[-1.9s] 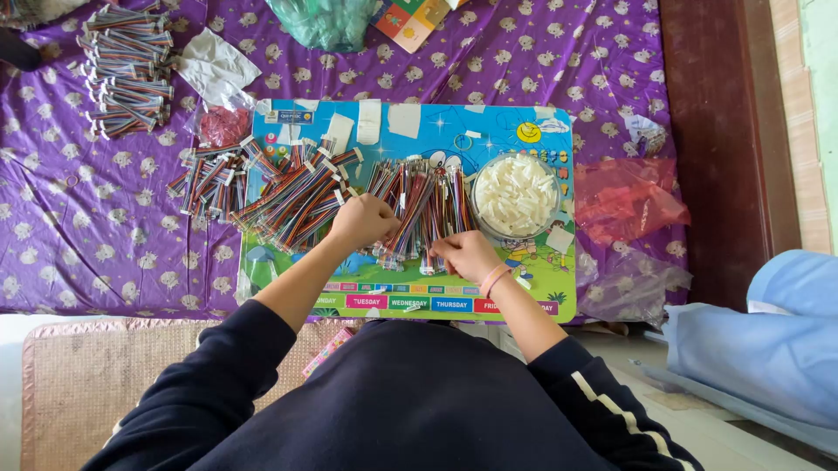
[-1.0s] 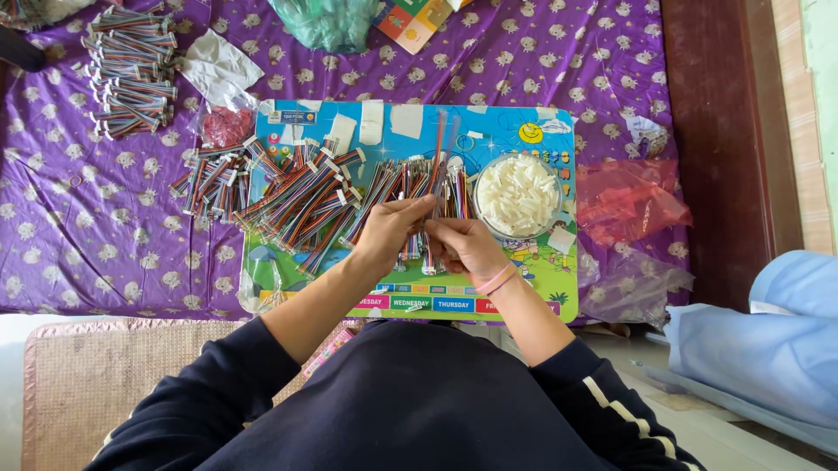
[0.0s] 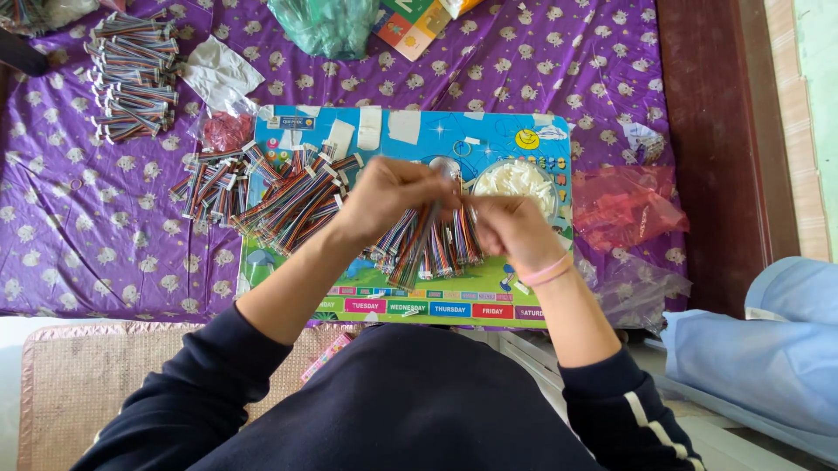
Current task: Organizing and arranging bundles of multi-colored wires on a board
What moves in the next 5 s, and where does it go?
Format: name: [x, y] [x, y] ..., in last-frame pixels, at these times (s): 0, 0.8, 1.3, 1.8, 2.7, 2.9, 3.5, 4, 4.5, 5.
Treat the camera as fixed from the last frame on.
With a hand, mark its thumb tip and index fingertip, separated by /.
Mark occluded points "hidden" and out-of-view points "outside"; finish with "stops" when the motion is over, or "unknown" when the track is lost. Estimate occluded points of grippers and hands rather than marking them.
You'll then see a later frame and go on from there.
multi-colored wire bundle: [420, 229] [415, 240] [407, 257] [409, 246] [395, 237] stops
left hand: [449, 179]/[453, 188] [456, 203]/[458, 209] [450, 238]/[455, 241] [449, 221]/[453, 228] [444, 239]/[449, 239] stops
right hand: [471, 206]/[458, 215] [458, 178]/[462, 207] [459, 218]/[446, 197] [461, 221]/[456, 220] [472, 228]/[462, 217] [472, 230]/[460, 217] [467, 233]/[459, 221] [466, 229]/[458, 217] stops

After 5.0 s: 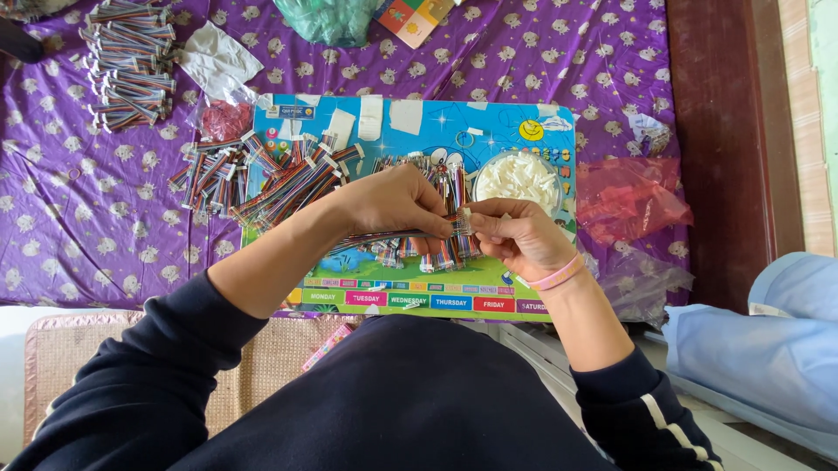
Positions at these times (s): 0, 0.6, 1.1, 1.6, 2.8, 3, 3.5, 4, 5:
multi-colored wire bundle: [397, 234] [393, 234] [394, 240] [394, 244] [388, 238] [394, 231] [406, 229] [406, 223] [402, 210]
left hand: [449, 231]/[450, 234] [446, 230]/[447, 235] [446, 234]/[445, 240] [448, 237]/[446, 244] [442, 232]/[445, 250] [440, 206]/[442, 218] [440, 194]/[438, 216] [443, 195]/[428, 213] [456, 209]/[451, 221]
right hand: [471, 221]/[463, 210] [464, 218]/[461, 211] [463, 223]/[462, 213] [458, 224]/[459, 216] [453, 229]/[451, 221] [458, 225]/[457, 216] [458, 226]/[456, 217] [461, 217]/[461, 210] [462, 211]/[463, 206]

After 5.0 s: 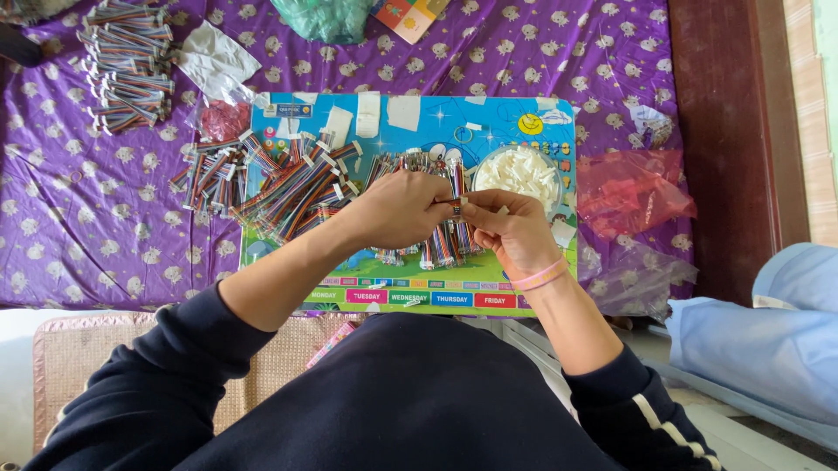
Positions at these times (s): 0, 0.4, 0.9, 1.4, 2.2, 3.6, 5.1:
multi-colored wire bundle: [399, 207] [399, 187] [401, 187] [396, 179] [398, 188] hidden hidden
left hand: [453, 205]/[449, 217] [451, 211]/[443, 194] [461, 207]/[454, 207] [453, 202]/[445, 212] [460, 205]/[452, 207] [434, 199]/[429, 201] [433, 137]/[448, 139]
right hand: [460, 207]/[461, 202] [471, 199]/[469, 196] [475, 197]/[467, 193] [481, 198]/[481, 199] [481, 202]/[471, 198] [432, 226]/[425, 229] [439, 268]/[442, 276]

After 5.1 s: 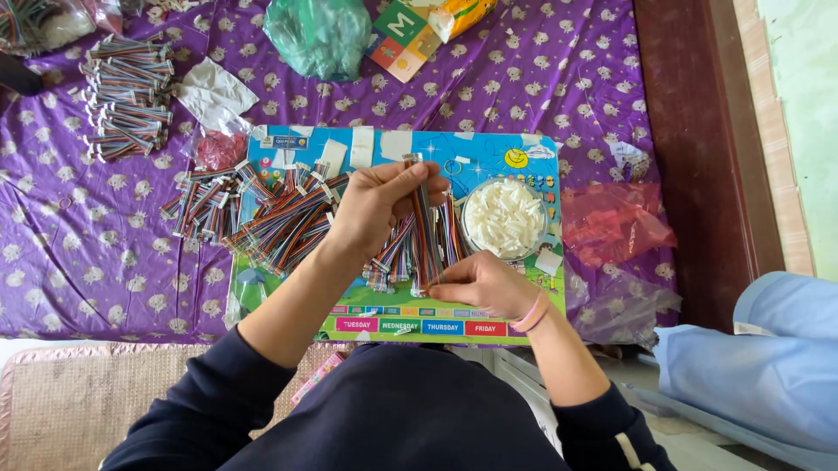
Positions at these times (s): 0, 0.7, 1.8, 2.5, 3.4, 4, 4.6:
multi-colored wire bundle: [422, 225] [416, 275] [392, 263] [395, 277] [376, 274] [371, 271] [374, 265]
left hand: [424, 166]/[438, 168] [453, 235]/[450, 245] [432, 221]/[437, 229] [441, 254]/[443, 261] [426, 274]/[430, 278] [425, 271]/[426, 273] [425, 262]/[427, 269]
right hand: [429, 291]/[432, 300] [448, 208]/[443, 221] [472, 237]/[458, 216] [445, 250]/[434, 231] [450, 258]/[441, 251] [444, 259]/[435, 252] [440, 255]/[439, 249]

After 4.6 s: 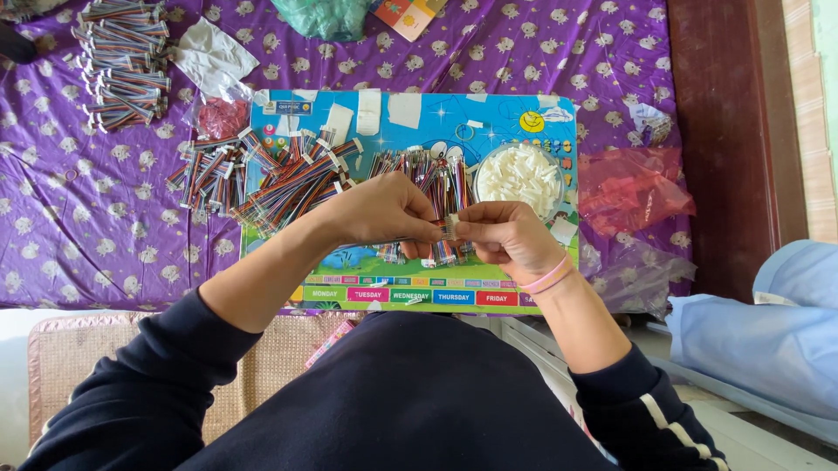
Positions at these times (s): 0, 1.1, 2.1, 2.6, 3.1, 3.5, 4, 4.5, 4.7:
multi-colored wire bundle: [386, 239] [400, 224] [402, 226] [404, 221] [401, 203] [319, 185] stops
multi-colored wire bundle: hidden hidden hidden hidden hidden hidden [438, 178] [452, 154] [440, 143]
small white plastic connector: [452, 225] [461, 213] [459, 217] [463, 212] [468, 210] hidden hidden hidden hidden
left hand: [439, 236]/[441, 244] [454, 216]/[454, 231] [443, 196]/[441, 204] [450, 197]/[449, 206] [454, 214]/[444, 219] [356, 169]/[355, 162] [434, 205]/[422, 211] [453, 202]/[455, 211] [455, 198]/[460, 207]
right hand: [455, 229]/[453, 222] [462, 219]/[461, 211] [460, 222]/[458, 214] [463, 215]/[459, 210] [473, 214]/[466, 209] [515, 174]/[502, 180] [436, 226]/[428, 231] [444, 219]/[440, 217] [437, 215]/[443, 224]

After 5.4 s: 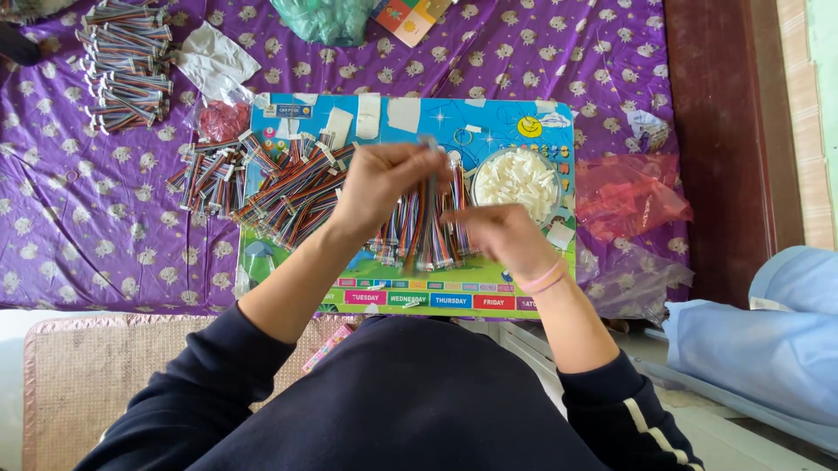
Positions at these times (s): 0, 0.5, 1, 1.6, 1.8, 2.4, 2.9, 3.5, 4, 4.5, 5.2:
multi-colored wire bundle: [423, 207] [426, 244] [417, 238] [395, 239] [397, 253] [394, 255] [381, 252] [379, 246] [378, 246] [380, 241] [385, 237]
left hand: [439, 155]/[447, 164] [460, 210]/[458, 214] [457, 199]/[460, 205] [441, 197]/[443, 206] [441, 223]/[446, 229] [439, 240]/[443, 244] [433, 250]/[436, 252] [432, 248]/[437, 249] [432, 246]/[435, 247] [435, 242]/[436, 243] [436, 238]/[440, 251]
right hand: [456, 215]/[446, 237] [466, 171]/[474, 215] [466, 166]/[456, 200] [475, 194]/[458, 181] [466, 220]/[452, 199] [456, 228]/[445, 219] [460, 238]/[449, 228] [457, 239]/[447, 223] [454, 236]/[446, 226] [449, 237]/[447, 225] [454, 236]/[454, 225]

